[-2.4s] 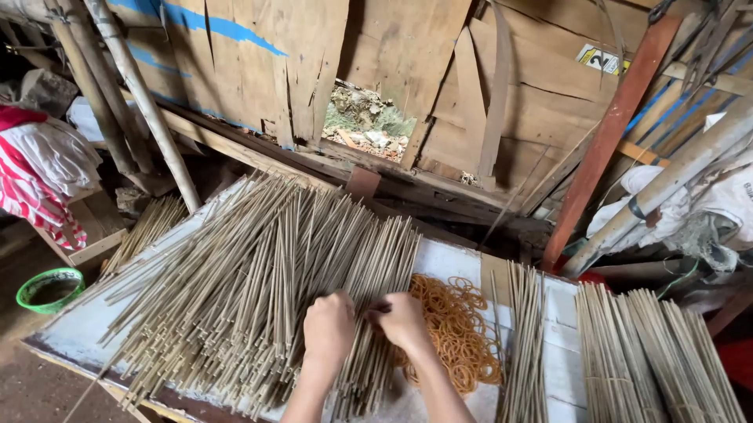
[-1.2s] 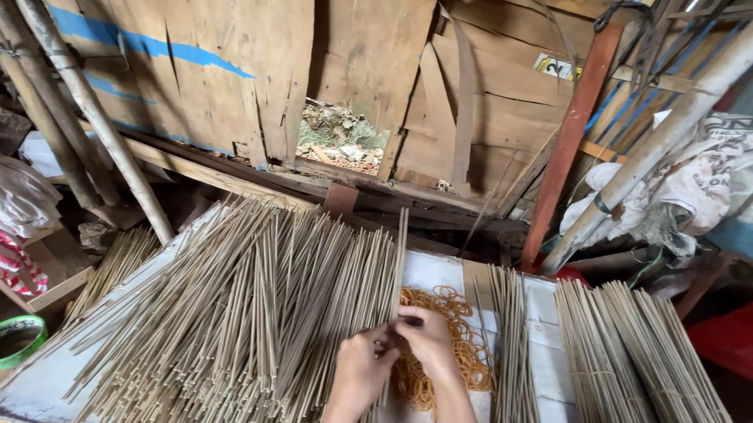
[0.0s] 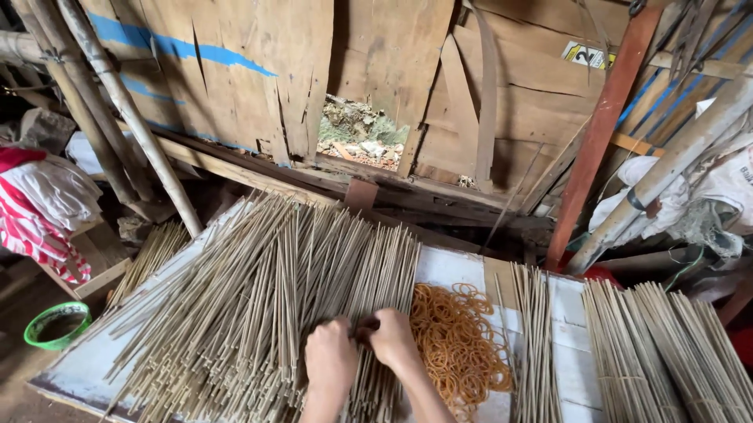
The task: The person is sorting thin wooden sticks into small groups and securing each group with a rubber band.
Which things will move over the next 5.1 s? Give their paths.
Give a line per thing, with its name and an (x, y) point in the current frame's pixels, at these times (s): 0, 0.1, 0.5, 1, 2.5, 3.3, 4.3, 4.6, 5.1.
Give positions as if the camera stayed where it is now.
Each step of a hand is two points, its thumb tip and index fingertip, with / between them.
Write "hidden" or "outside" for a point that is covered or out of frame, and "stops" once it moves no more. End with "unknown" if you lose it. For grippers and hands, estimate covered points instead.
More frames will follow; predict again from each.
pair of thin wooden sticks: hidden hidden hidden hidden (460, 323) (534, 360) hidden hidden hidden
pair of thin wooden sticks: hidden hidden hidden hidden hidden hidden (365, 305) (376, 298) (528, 342)
left hand: (336, 341)/(346, 338) (341, 341)/(350, 341) (351, 340)/(352, 341) (351, 340)/(356, 341) (442, 330)/(425, 310) (540, 406)/(535, 393) (331, 337)/(340, 334) (338, 333)/(350, 327) (525, 373)/(527, 363)
right hand: (363, 331)/(361, 336) (359, 335)/(355, 338) (368, 334)/(363, 335) (370, 333)/(366, 332) (461, 341)/(460, 330) (541, 379)/(544, 380) (370, 326)/(367, 330) (374, 325)/(374, 319) (520, 387)/(522, 372)

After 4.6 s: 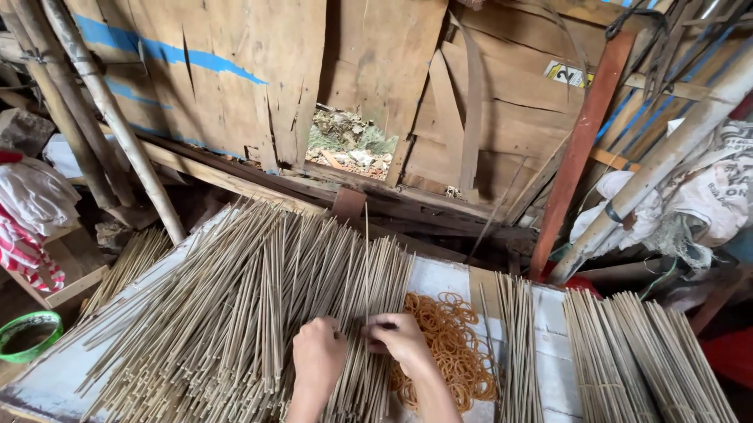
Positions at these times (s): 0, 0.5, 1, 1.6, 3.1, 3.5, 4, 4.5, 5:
pair of thin wooden sticks: (366, 305) (515, 349) hidden hidden hidden hidden hidden hidden hidden
pair of thin wooden sticks: hidden hidden hidden hidden hidden hidden hidden (365, 330) (406, 309)
left hand: (327, 341)/(340, 335) (512, 380)/(513, 370) (459, 365)/(468, 361) (320, 349)/(337, 345) (519, 382)/(516, 382) (500, 376)/(499, 366) (337, 349)/(337, 349) (331, 363)/(337, 370) (401, 343)/(405, 331)
right hand: (364, 332)/(364, 327) (507, 394)/(508, 380) (491, 382)/(497, 371) (378, 344)/(363, 342) (512, 393)/(516, 379) (514, 387)/(520, 375) (363, 343)/(359, 351) (366, 346)/(362, 337) (405, 349)/(401, 333)

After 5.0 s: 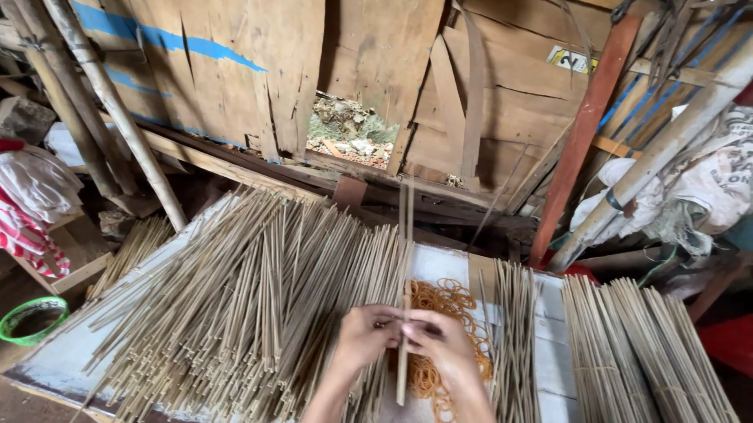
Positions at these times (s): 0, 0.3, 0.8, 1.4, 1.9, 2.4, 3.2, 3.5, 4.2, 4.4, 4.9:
pair of thin wooden sticks: (406, 294) (511, 345) hidden hidden hidden hidden hidden hidden hidden hidden hidden
pair of thin wooden sticks: hidden hidden hidden hidden (364, 302) (509, 341) hidden hidden hidden hidden hidden
left hand: (400, 327)/(405, 315) (509, 392)/(511, 375) (443, 355)/(449, 347) (317, 356)/(335, 348) (341, 343)/(345, 334) (503, 368)/(508, 357) (320, 339)/(320, 335) (327, 342)/(331, 348) (514, 388)/(514, 376) (509, 385)/(508, 370) (316, 342)/(318, 343)
right hand: (404, 332)/(401, 317) (515, 370)/(513, 361) (483, 361)/(485, 355) (363, 337)/(356, 343) (368, 329)/(366, 316) (510, 369)/(511, 359) (350, 332)/(352, 346) (358, 344)/(357, 331) (518, 382)/(517, 367) (516, 386)/(521, 377) (355, 344)/(354, 346)

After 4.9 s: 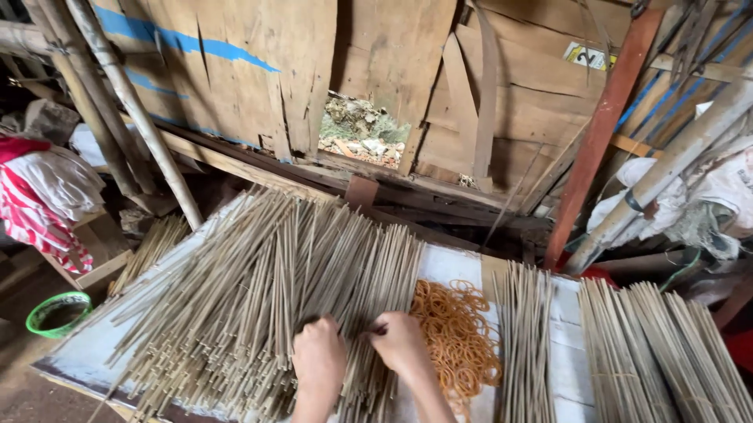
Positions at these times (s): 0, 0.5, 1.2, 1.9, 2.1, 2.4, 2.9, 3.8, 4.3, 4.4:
pair of thin wooden sticks: hidden hidden (364, 298) (529, 355) hidden hidden hidden hidden hidden hidden
left hand: (330, 337)/(332, 338) (328, 345)/(338, 341) (356, 331)/(356, 320) (521, 397)/(534, 390) (524, 398)/(533, 384) (406, 334)/(410, 326) (337, 341)/(344, 341) (501, 363)/(509, 353) (499, 363)/(505, 357) (446, 337)/(452, 337)
right hand: (368, 339)/(367, 341) (362, 338)/(375, 312) (368, 330)/(363, 319) (528, 386)/(531, 381) (536, 384)/(542, 379) (435, 349)/(436, 340) (379, 343)/(370, 336) (497, 385)/(498, 368) (509, 380)/(515, 373) (469, 366)/(474, 360)

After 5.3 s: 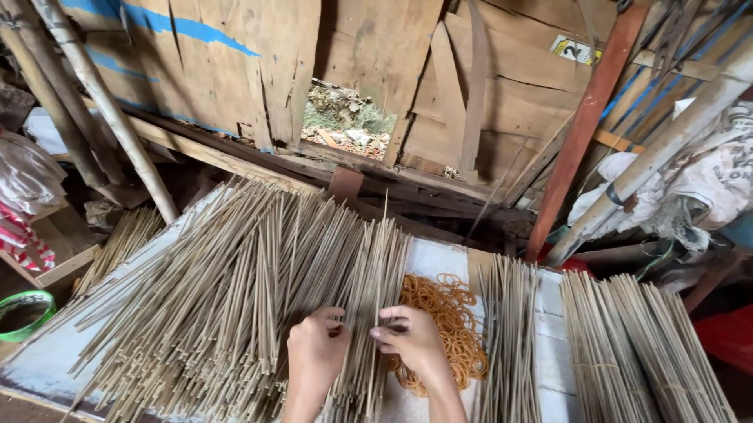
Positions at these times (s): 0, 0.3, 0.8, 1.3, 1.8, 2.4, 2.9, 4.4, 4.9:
pair of thin wooden sticks: (380, 294) (443, 313) (486, 317) (515, 350) hidden hidden hidden hidden hidden
left hand: (339, 329)/(341, 314) (371, 348)/(374, 326) (481, 352)/(491, 339) (510, 376)/(514, 362) (338, 320)/(344, 314) (351, 329)/(351, 319) (369, 344)/(365, 324) (436, 340)/(438, 329) (323, 333)/(327, 322)
right hand: (374, 333)/(379, 316) (440, 343)/(440, 327) (483, 349)/(483, 329) (518, 365)/(523, 358) (381, 341)/(382, 335) (359, 349)/(358, 332) (375, 355)/(372, 339) (449, 359)/(456, 351) (362, 347)/(350, 351)

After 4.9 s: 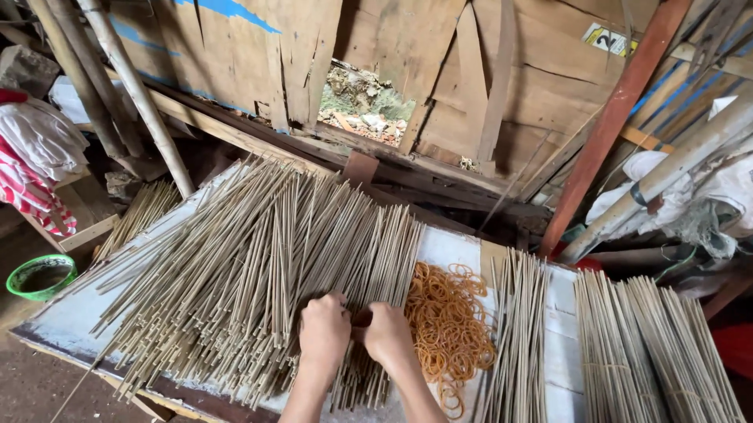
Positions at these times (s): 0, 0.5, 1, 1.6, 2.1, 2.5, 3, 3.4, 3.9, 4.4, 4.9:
pair of thin wooden sticks: hidden hidden (373, 302) (382, 294) (411, 292) (508, 331) (510, 346) hidden hidden hidden hidden
left hand: (337, 315)/(342, 304) (344, 319)/(344, 312) (348, 327)/(349, 325) (354, 318)/(355, 309) (403, 320)/(404, 309) (511, 354)/(509, 344) (507, 357)/(506, 347) (382, 301)/(381, 295) (348, 317)/(352, 309) (347, 311)/(344, 300) (345, 308)/(346, 299)
right hand: (376, 331)/(364, 334) (367, 336)/(368, 312) (374, 329)/(375, 315) (380, 319)/(381, 307) (404, 330)/(408, 314) (507, 359)/(509, 345) (509, 364)/(513, 351) (411, 335)/(412, 321) (358, 334)/(356, 327) (359, 333)/(354, 325) (362, 330)/(360, 316)

